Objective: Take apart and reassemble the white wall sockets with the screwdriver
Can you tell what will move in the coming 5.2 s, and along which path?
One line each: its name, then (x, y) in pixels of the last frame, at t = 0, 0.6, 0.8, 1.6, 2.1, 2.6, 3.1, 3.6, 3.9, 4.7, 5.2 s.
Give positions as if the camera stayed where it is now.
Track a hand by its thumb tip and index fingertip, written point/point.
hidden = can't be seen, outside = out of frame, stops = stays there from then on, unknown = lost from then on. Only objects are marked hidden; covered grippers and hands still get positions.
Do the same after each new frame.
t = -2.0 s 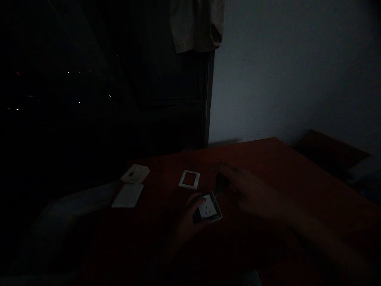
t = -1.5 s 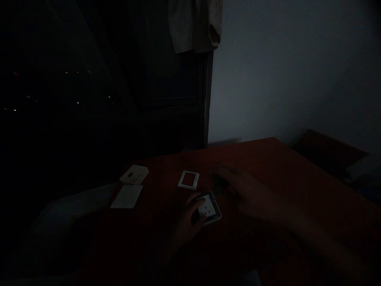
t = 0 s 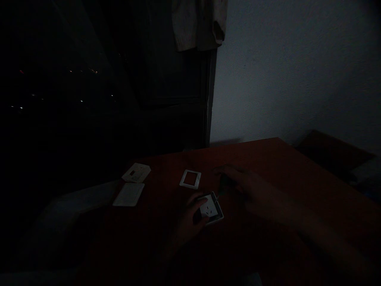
green-handled screwdriver: (222, 185) (223, 185) (223, 182) (228, 184) (228, 184) (225, 187) (222, 188) (216, 189) (213, 190) stops
left hand: (205, 218)/(209, 201) (206, 219)/(210, 201) (206, 219)/(209, 201) (160, 200)/(159, 202) (180, 206)/(184, 204) (193, 209)/(198, 208) (195, 210)/(200, 211) (195, 211)/(199, 208) (200, 218)/(198, 198) (206, 224)/(202, 205) (207, 224)/(202, 208)
right hand: (230, 189)/(213, 176) (226, 187)/(221, 178) (219, 184)/(226, 179) (227, 182)/(234, 177) (226, 182)/(232, 177) (225, 184)/(228, 179) (221, 185)/(226, 180) (214, 188)/(219, 180) (211, 189)/(215, 180) (210, 190)/(214, 181) (208, 192)/(213, 183)

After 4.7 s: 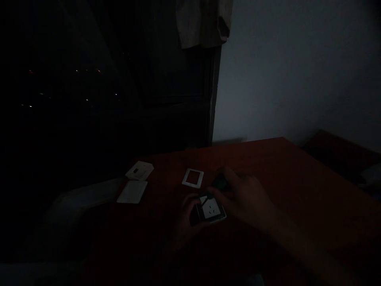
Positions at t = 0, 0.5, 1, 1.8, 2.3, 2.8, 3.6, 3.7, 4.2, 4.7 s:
green-handled screwdriver: (215, 189) (213, 190) (207, 192) (203, 190) stops
right hand: (212, 189)/(216, 180) (210, 191)/(216, 182) (211, 198)/(199, 180) (200, 193)/(198, 182) (201, 193)/(196, 183) (200, 192)/(194, 181) (205, 196)/(196, 185) (201, 192)/(197, 182) stops

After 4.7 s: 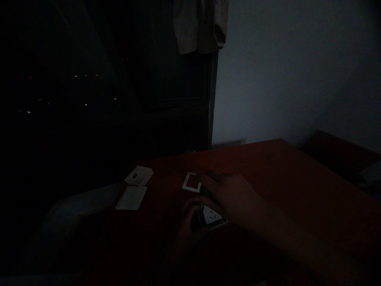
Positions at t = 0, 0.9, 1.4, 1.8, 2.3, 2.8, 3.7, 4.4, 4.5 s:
right hand: (199, 196)/(200, 186) (198, 197)/(192, 183) (197, 193)/(196, 181) (201, 192)/(196, 181) (200, 190)/(200, 177) (204, 199)/(193, 181) (203, 197)/(196, 182) (205, 197)/(192, 182) (200, 197)/(193, 183)

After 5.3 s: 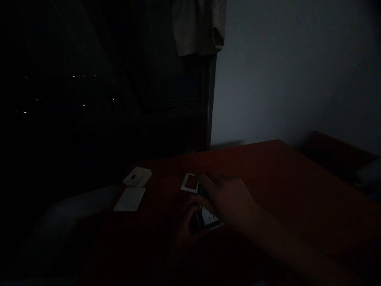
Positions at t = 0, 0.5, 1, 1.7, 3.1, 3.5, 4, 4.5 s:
green-handled screwdriver: (201, 194) (199, 194) (201, 194) (199, 198) (226, 187) (227, 194) (228, 198) (223, 202)
white socket cover frame: (191, 183) (191, 183) (191, 183) (191, 183) (193, 183) (191, 184) (213, 210) (212, 211)
left hand: (207, 229)/(201, 206) (207, 230)/(201, 206) (207, 229)/(201, 206) (206, 229)/(198, 202) (188, 193)/(192, 187) (189, 193)/(190, 194) (208, 228)/(211, 221) (210, 229)/(207, 201)
right hand: (195, 195)/(198, 184) (191, 197)/(191, 179) (198, 197)/(199, 186) (198, 209)/(189, 195) (237, 188)/(230, 187) (232, 200)/(227, 200) (224, 206)/(225, 210) (220, 208)/(217, 205)

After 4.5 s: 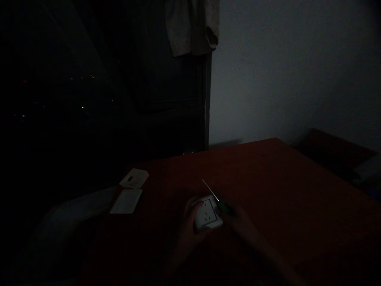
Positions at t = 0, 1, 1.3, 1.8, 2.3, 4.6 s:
green-handled screwdriver: (220, 203) (218, 205) (218, 204) (222, 203) (246, 183) (216, 197)
white five-hole wall socket: (207, 214) (207, 214) (207, 214) (205, 213) (230, 189) (241, 177)
white socket cover frame: (207, 212) (207, 214) (206, 215) (205, 214) (231, 188) (242, 175)
left hand: (207, 230)/(204, 202) (207, 230)/(199, 200) (202, 223)/(199, 201) (194, 217)/(187, 202) (226, 192)/(220, 180) (140, 184)/(126, 176)
right hand: (217, 208)/(214, 206) (217, 211)/(214, 201) (217, 211)/(214, 206) (219, 209)/(217, 212) (242, 188)/(241, 194) (218, 204)/(216, 199)

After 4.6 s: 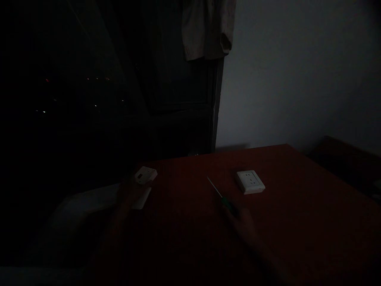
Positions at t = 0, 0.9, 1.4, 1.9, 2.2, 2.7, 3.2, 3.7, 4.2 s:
green-handled screwdriver: (223, 199) (232, 209) (233, 220) (230, 226) (223, 244) stops
off-white socket back box: (145, 176) (209, 205) stops
white square switch panel: (139, 199) (139, 199) (138, 194) (164, 197) (186, 217) stops
left hand: (149, 181)/(136, 173) (212, 226)/(208, 192) (147, 192)/(141, 185) (163, 202)/(159, 195) (185, 220)/(182, 210) (186, 231)/(186, 212) (188, 230)/(186, 222) (188, 229)/(185, 220) (188, 227)/(186, 223)
right hand: (225, 206)/(222, 201) (234, 216)/(230, 212) (235, 228)/(232, 222) (234, 237)/(230, 224) (231, 259)/(224, 237) (233, 264)/(222, 241) (234, 264)/(222, 242) (235, 265)/(221, 242) (233, 261)/(222, 241)

